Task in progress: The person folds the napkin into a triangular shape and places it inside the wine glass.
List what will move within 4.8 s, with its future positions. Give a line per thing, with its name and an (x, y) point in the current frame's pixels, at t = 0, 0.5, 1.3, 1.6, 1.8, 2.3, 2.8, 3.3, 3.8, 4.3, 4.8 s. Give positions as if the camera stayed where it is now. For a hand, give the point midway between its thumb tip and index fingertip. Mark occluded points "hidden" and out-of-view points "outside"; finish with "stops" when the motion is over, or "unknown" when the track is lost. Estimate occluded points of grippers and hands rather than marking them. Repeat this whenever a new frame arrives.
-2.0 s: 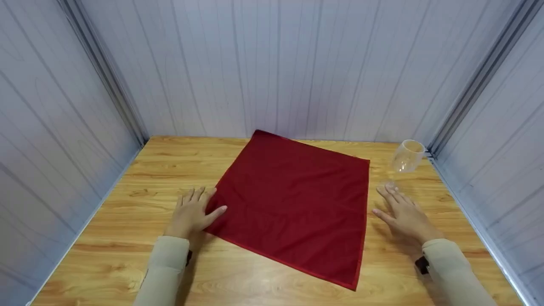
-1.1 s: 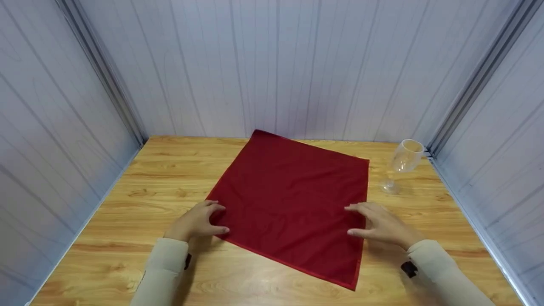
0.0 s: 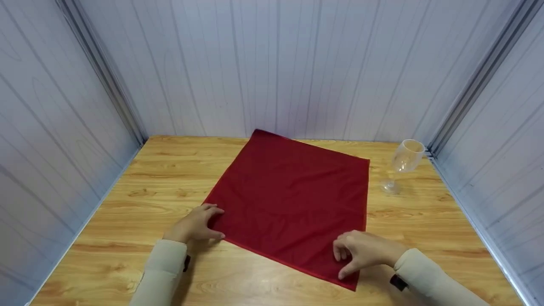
left hand: (220, 223) (220, 222) (221, 223) (221, 222) (221, 222) (220, 222) (221, 222) (220, 222) (221, 223) (222, 219) (224, 211)
right hand: (337, 267) (340, 275) (343, 263) (343, 258) (339, 247) (328, 224) (318, 204) (310, 193) (308, 189) (309, 193) (311, 197)

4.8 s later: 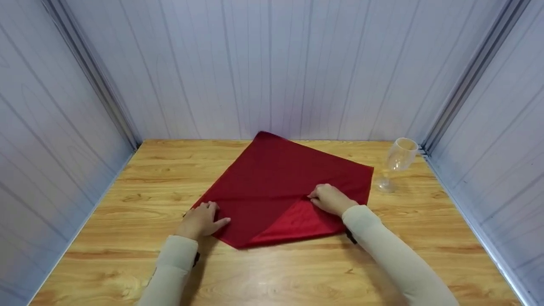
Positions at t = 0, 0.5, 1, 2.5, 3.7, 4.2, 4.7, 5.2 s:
right hand: (307, 198) (307, 202) (307, 206) (303, 207) (298, 190) (307, 191) stops

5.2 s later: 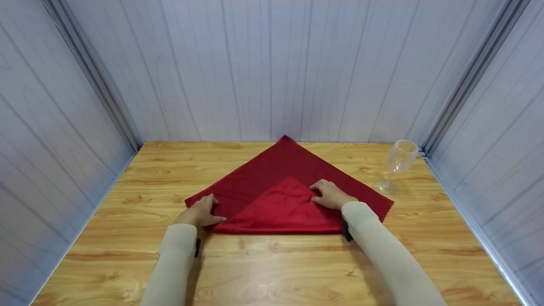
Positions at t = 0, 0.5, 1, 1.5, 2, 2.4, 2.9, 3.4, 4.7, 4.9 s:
red cloth napkin: (287, 195) (288, 199) (290, 204) (292, 211) stops
left hand: (219, 211) (219, 216) (219, 222) (220, 229) (220, 234) (209, 226) (202, 225) stops

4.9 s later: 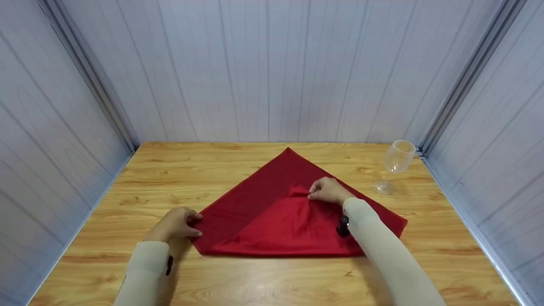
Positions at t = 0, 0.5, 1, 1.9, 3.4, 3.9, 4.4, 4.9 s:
right hand: (306, 195) (305, 179) (309, 192) (320, 200) (331, 194) (330, 189) (327, 185) (334, 189)

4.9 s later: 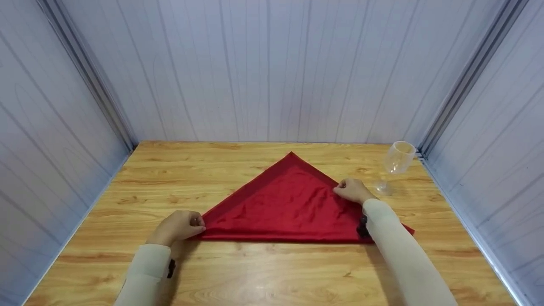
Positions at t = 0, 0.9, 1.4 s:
left hand: (200, 228) (201, 226) (201, 214)
right hand: (334, 190) (321, 178) (319, 163)

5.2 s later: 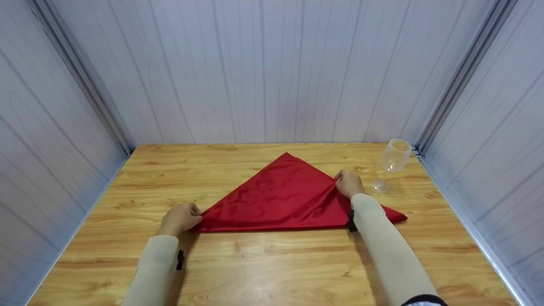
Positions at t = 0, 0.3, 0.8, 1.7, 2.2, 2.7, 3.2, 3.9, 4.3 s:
left hand: (197, 217) (196, 217) (195, 217) (220, 208) (254, 224) (272, 232) (271, 229) (266, 218) (264, 213)
right hand: (334, 180) (334, 180) (340, 182) (335, 179) (327, 183) (324, 187) (324, 189) (323, 186) (322, 184)

